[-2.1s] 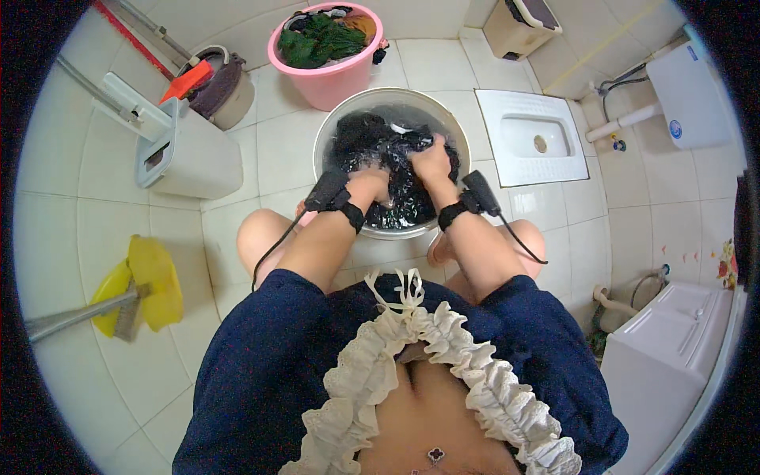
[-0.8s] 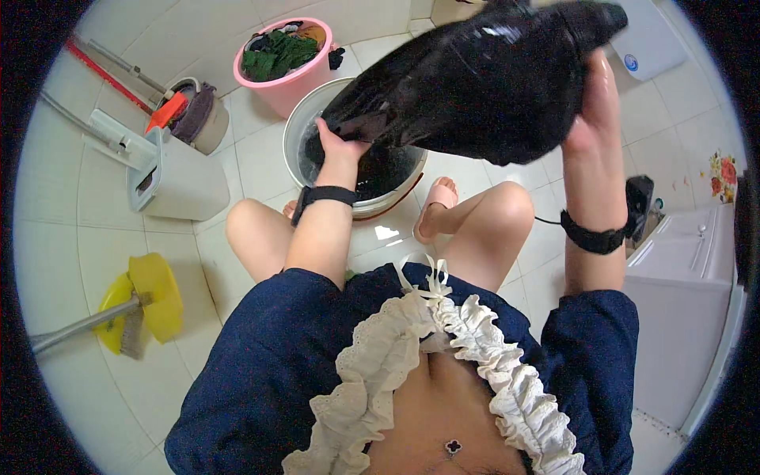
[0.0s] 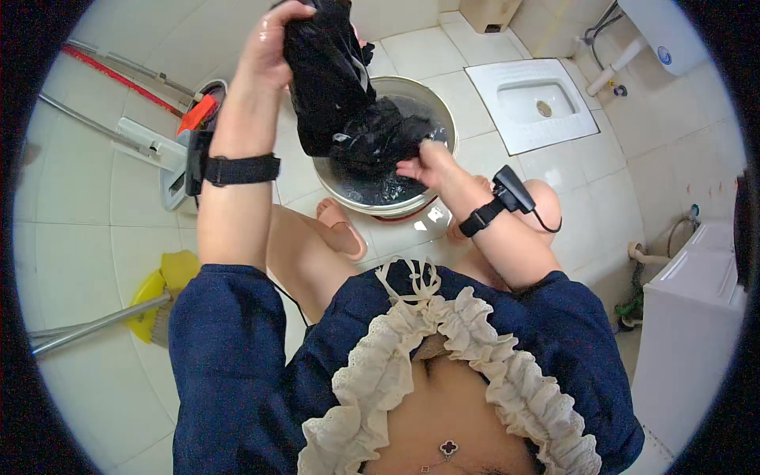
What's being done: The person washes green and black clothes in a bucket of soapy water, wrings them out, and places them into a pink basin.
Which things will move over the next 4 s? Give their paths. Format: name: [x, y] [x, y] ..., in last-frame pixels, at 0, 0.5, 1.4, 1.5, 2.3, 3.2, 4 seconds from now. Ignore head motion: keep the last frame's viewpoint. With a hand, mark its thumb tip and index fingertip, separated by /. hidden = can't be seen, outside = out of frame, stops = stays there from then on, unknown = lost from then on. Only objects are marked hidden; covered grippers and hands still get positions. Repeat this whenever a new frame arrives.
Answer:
black garment: [338, 95] [361, 102] [375, 114] [375, 122] [381, 118] [377, 133] [395, 134]
left hand: [308, 8]/[328, 5] [352, 95]/[363, 74] [352, 134]/[383, 119] [349, 133]/[378, 116] [396, 114]/[375, 107] [323, 61]/[331, 90] [337, 106]/[377, 86]
right hand: [413, 140]/[402, 142] [430, 120]/[365, 146] [366, 86]/[342, 93] [369, 94]/[345, 100] [379, 158]/[396, 151] [362, 120]/[328, 132] [447, 132]/[413, 132]

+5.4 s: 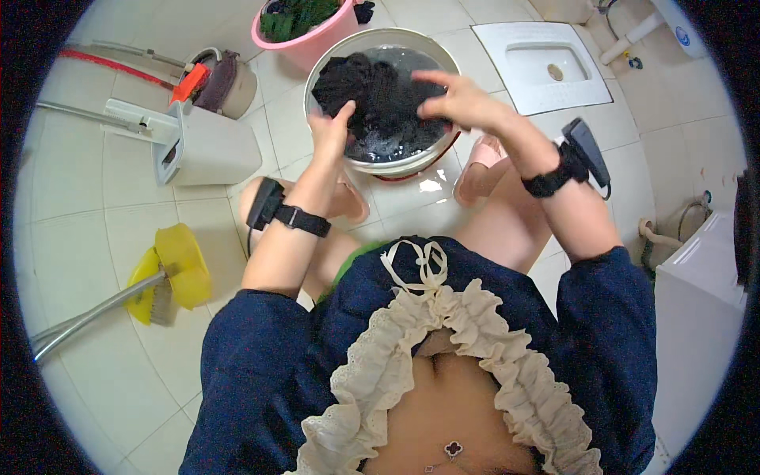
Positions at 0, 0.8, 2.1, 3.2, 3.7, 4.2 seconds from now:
black garment: [362, 93] [375, 95] [362, 98] [365, 102] [371, 156] [374, 155]
left hand: [353, 103]/[338, 102] [379, 126]/[375, 95] [316, 84]/[364, 69] [389, 113]/[370, 103] [361, 89]/[367, 113] [327, 103]/[359, 93]
right hand: [417, 113]/[408, 76] [417, 122]/[427, 115] [386, 96]/[358, 103] [359, 168]/[375, 154] [380, 98]/[356, 117] [380, 105]/[361, 126]

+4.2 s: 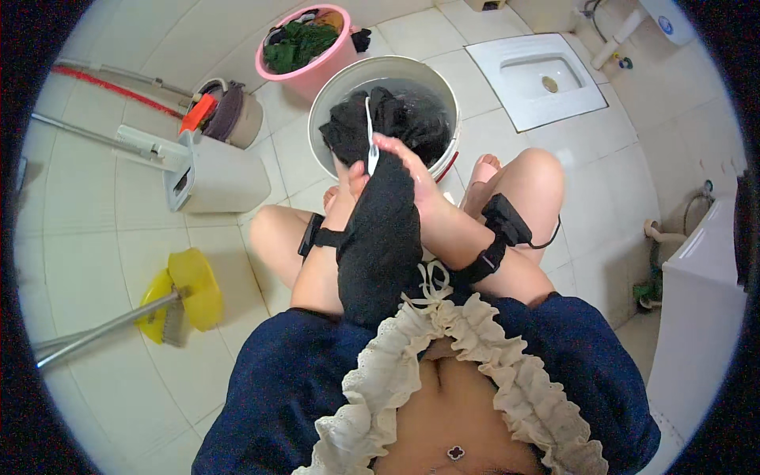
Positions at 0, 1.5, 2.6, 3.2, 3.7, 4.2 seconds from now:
black garment: [380, 178] [385, 95] [374, 142] [391, 104] [378, 101] [367, 136]
left hand: [335, 130]/[364, 120] [318, 123]/[362, 115] [341, 113]/[339, 103] [325, 75]/[354, 70] [332, 49]/[352, 41] [368, 93]/[361, 97]
right hand: [382, 132]/[366, 151] [405, 73]/[372, 82] [354, 139]/[366, 155] [393, 97]/[379, 110] [384, 98]/[368, 109] [342, 149]/[356, 142]

